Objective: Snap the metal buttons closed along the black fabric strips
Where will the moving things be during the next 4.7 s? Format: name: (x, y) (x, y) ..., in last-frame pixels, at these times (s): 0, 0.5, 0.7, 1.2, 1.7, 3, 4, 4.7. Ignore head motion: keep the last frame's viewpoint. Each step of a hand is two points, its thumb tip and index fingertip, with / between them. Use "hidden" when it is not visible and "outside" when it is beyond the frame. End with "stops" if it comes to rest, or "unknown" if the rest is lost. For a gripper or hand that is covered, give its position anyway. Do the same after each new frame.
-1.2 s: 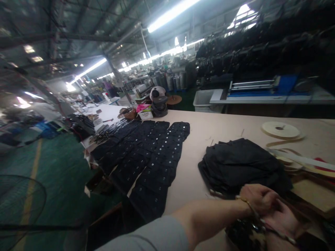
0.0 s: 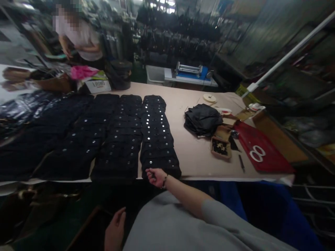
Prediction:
handful of metal buttons: (153, 176) (118, 180) (99, 174) (85, 157) (66, 149) (109, 120) (109, 116) (110, 115)
left hand: (123, 214)/(124, 211) (107, 176)/(112, 171) (91, 173)/(96, 169) (81, 152)/(87, 150) (59, 138)/(64, 138) (108, 114)/(108, 115) (90, 112)/(91, 113) (101, 109)/(104, 109)
right hand: (150, 171)/(148, 172) (110, 177)/(109, 175) (92, 174)/(93, 173) (83, 152)/(85, 152) (67, 144)/(71, 143) (110, 117)/(109, 117) (110, 112)/(109, 112) (109, 112)/(109, 112)

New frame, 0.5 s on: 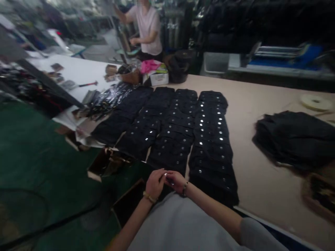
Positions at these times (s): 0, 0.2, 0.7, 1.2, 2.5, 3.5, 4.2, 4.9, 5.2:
handful of metal buttons: (171, 182) (156, 169) (147, 147) (135, 136) (164, 115) (165, 111) stops
left hand: (164, 175)/(167, 171) (152, 167)/(154, 163) (144, 142)/(148, 142) (132, 126)/(134, 127) (164, 108)/(164, 110) (150, 104)/(151, 105) (159, 103)/(161, 103) (165, 103)/(166, 104) (166, 104)/(166, 105)
right hand: (165, 176)/(164, 173) (151, 166)/(151, 166) (145, 143)/(146, 143) (136, 132)/(138, 132) (165, 112)/(165, 112) (166, 107)/(165, 107) stops

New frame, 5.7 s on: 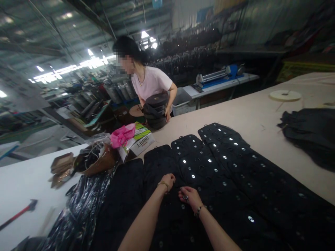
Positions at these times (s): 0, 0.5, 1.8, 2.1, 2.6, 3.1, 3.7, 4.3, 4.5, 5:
handful of metal buttons: (186, 197) (185, 196) (184, 195) (183, 188) (180, 182) stops
silver snap button: hidden hidden (150, 189) (151, 190) (160, 181) hidden hidden (152, 190) stops
silver snap button: hidden hidden hidden hidden hidden hidden (176, 175) (152, 179) (152, 179) hidden
left hand: (173, 179)/(176, 180) (173, 179)/(174, 179) (150, 189)/(151, 189) (150, 190)/(151, 191) (160, 182)/(161, 179) (170, 172)/(172, 172) (175, 174)/(176, 174) (151, 180)/(152, 180) (151, 180)/(153, 180) (173, 178)/(175, 174)
right hand: (180, 187)/(180, 189) (180, 187)/(180, 189) (180, 187)/(179, 188) (178, 179)/(177, 181) (175, 176)/(175, 178) stops

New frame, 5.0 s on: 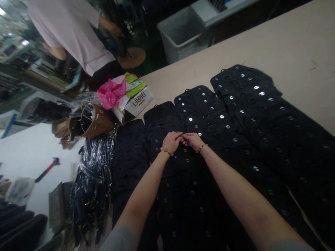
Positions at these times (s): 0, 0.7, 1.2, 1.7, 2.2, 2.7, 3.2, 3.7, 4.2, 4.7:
silver snap button: (182, 135) (173, 126) stops
silver snap button: hidden hidden (181, 128) (152, 132) (153, 134) stops
silver snap button: hidden hidden hidden hidden hidden (182, 135) (173, 119) stops
silver snap button: hidden hidden hidden hidden hidden hidden hidden (181, 124) (157, 124) (153, 125)
left hand: (179, 138)/(181, 134) (172, 126)/(174, 126) (179, 129)/(180, 127) (154, 133)/(155, 133) (153, 134)/(153, 135) (182, 136)/(184, 135) (172, 120)/(172, 119) (179, 124)/(180, 124) (158, 125)/(159, 125) (153, 126)/(153, 126)

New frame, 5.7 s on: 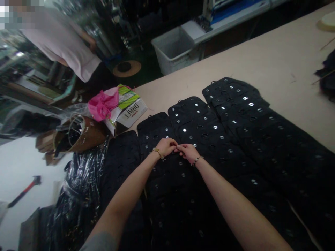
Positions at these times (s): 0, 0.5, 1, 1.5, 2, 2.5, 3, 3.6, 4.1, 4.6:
handful of metal buttons: (182, 151) (186, 152) (184, 148) (179, 143) stops
silver snap button: (176, 146) (182, 146) (164, 136) (165, 121) stops
silver snap button: hidden hidden hidden hidden hidden hidden hidden (173, 138) (145, 128) (145, 126)
left hand: (176, 146)/(178, 146) (180, 146)/(179, 147) (163, 137)/(163, 135) (165, 122)/(166, 121) (166, 122)/(166, 120) (165, 121)/(164, 122) (164, 121)/(165, 122) (175, 139)/(176, 140) (145, 129)/(146, 130) (145, 128)/(145, 127)
right hand: (177, 146)/(176, 148) (183, 143)/(180, 147) (183, 141)/(181, 140) (176, 139)/(175, 137) stops

